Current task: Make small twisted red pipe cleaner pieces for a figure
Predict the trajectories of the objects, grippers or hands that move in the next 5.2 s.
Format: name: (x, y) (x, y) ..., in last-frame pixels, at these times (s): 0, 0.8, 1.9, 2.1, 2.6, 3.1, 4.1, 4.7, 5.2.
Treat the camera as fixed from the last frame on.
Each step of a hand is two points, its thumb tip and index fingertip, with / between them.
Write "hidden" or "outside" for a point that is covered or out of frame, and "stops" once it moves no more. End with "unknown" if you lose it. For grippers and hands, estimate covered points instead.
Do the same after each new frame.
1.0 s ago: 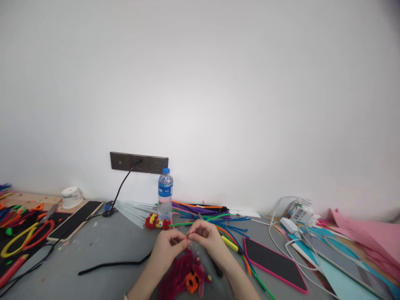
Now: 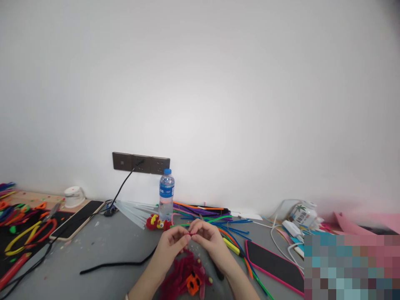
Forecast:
short red pipe cleaner piece: (190, 235) (192, 240) (192, 253) (189, 237) (187, 235) (187, 238) (187, 243) (187, 235) (185, 229)
left hand: (191, 234)/(189, 240) (193, 243)/(186, 248) (188, 253)/(187, 258) (190, 237)/(183, 245) (187, 234)/(178, 243) (187, 239)/(178, 245) (189, 243)/(179, 248) (188, 234)/(185, 241) (184, 231)/(181, 230)
right hand: (191, 236)/(193, 237) (193, 238)/(194, 241) (191, 248)/(194, 250) (190, 234)/(192, 236) (188, 235)/(187, 235) (189, 238)/(189, 240) (186, 240)/(187, 245) (189, 232)/(189, 240) (188, 229)/(187, 231)

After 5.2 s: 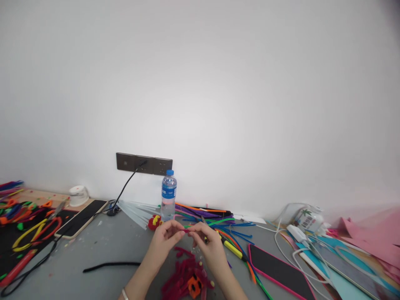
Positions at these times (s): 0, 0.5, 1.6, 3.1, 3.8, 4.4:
short red pipe cleaner piece: (187, 231) (189, 248) (195, 227) (191, 236) (190, 237) (187, 233)
short red pipe cleaner piece: (182, 250) (182, 248) (185, 240) (186, 237) (188, 238) (184, 233)
left hand: (185, 232)/(183, 232) (179, 246)/(183, 245) (185, 243)/(186, 238) (183, 240)/(189, 238) (187, 237)/(187, 239) (185, 235)/(187, 234)
right hand: (190, 230)/(189, 232) (194, 254)/(188, 254) (199, 225)/(199, 227) (191, 237)/(192, 240) (189, 235)/(190, 237) (189, 233)/(190, 236)

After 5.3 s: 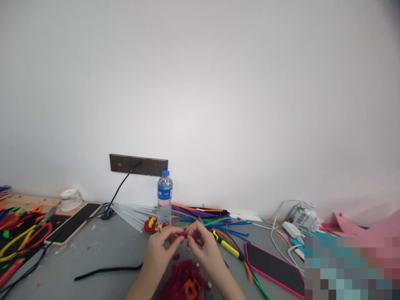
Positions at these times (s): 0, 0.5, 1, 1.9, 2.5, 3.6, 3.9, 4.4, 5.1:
short red pipe cleaner piece: (185, 234) (184, 235) (185, 234) (188, 247) (187, 242) (188, 239) (188, 245) (186, 243) (185, 240)
short red pipe cleaner piece: (181, 234) (182, 235) (183, 234) (186, 246) (184, 240) (181, 251) hidden hidden hidden
left hand: (180, 236)/(183, 233) (178, 234)/(181, 229) (180, 235)/(182, 235) (187, 242)/(185, 247) (185, 241)/(183, 240) (185, 259)/(186, 255) (186, 241)/(186, 253) (187, 241)/(184, 252) (187, 241)/(181, 247)
right hand: (189, 237)/(190, 239) (188, 241)/(192, 244) (189, 240)/(193, 243) (189, 247)/(194, 251) (189, 244)/(195, 247) (195, 240)/(194, 242) (193, 245)/(192, 249) (194, 242)/(192, 245) (187, 239)/(184, 243)

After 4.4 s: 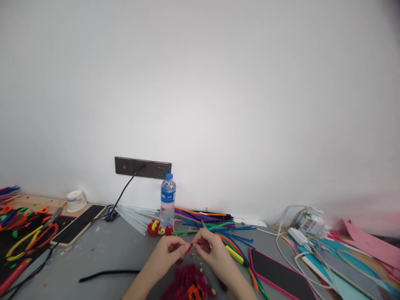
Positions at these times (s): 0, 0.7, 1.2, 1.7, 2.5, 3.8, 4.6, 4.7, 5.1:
short red pipe cleaner piece: (190, 247) (188, 244) (186, 239) (187, 238) (193, 234) (194, 234) (190, 244) (190, 243) (190, 240)
left hand: (190, 245)/(188, 256) (191, 245)/(185, 251) (186, 235)/(182, 243) (185, 234)/(182, 242) (187, 275)/(189, 276) (175, 255)/(177, 255) (187, 246)/(186, 241) (186, 246)/(185, 241) (187, 242)/(183, 242)
right hand: (198, 246)/(196, 249) (190, 243)/(188, 247) (190, 238)/(189, 246) (189, 239)/(186, 238) (197, 235)/(193, 235) (196, 236)/(193, 234) (190, 241)/(186, 243) (189, 241)/(185, 243) (190, 241)/(187, 238)

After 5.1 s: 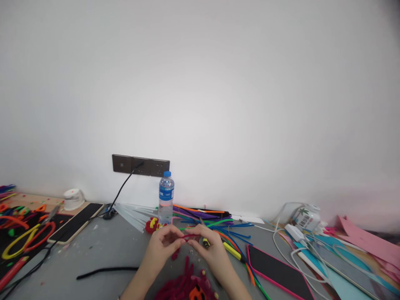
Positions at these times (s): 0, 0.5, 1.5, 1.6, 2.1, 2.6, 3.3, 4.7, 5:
left hand: (185, 240)/(181, 239) (186, 239)/(184, 237) (186, 236)/(185, 238) (187, 237)/(186, 238) (183, 240)/(185, 240) (179, 236)/(182, 237) (184, 238)/(187, 242) (187, 237)/(184, 248) (185, 236)/(182, 246)
right hand: (188, 238)/(185, 235) (190, 235)/(190, 242) (192, 234)/(187, 241) (192, 233)/(188, 242) (191, 232)/(190, 243) (189, 232)/(185, 240) (190, 231)/(190, 238) (191, 240)/(192, 245) (192, 244)/(190, 252)

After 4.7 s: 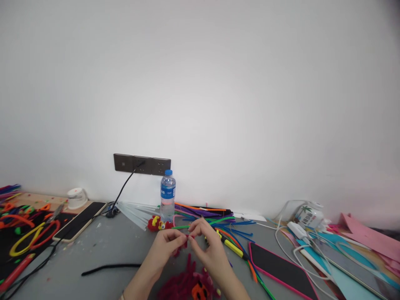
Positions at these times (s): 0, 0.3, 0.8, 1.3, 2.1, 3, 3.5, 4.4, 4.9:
short red pipe cleaner piece: (188, 238) (187, 238) (187, 237) (188, 237) (189, 235) (191, 252) (189, 250) (185, 239) (185, 237)
left hand: (188, 235)/(185, 246) (187, 234)/(184, 243) (187, 231)/(180, 242) (187, 231)/(183, 239) (187, 236)/(187, 239) (192, 250)/(189, 261) (193, 252)/(186, 259) (187, 239)/(182, 245) (185, 236)/(182, 243)
right hand: (193, 238)/(194, 243) (194, 242)/(192, 250) (191, 241)/(187, 248) (190, 238)/(189, 243) (192, 232)/(192, 239) (192, 248)/(192, 251) (189, 247)/(190, 249) (189, 235)/(185, 241) (187, 235)/(183, 239)

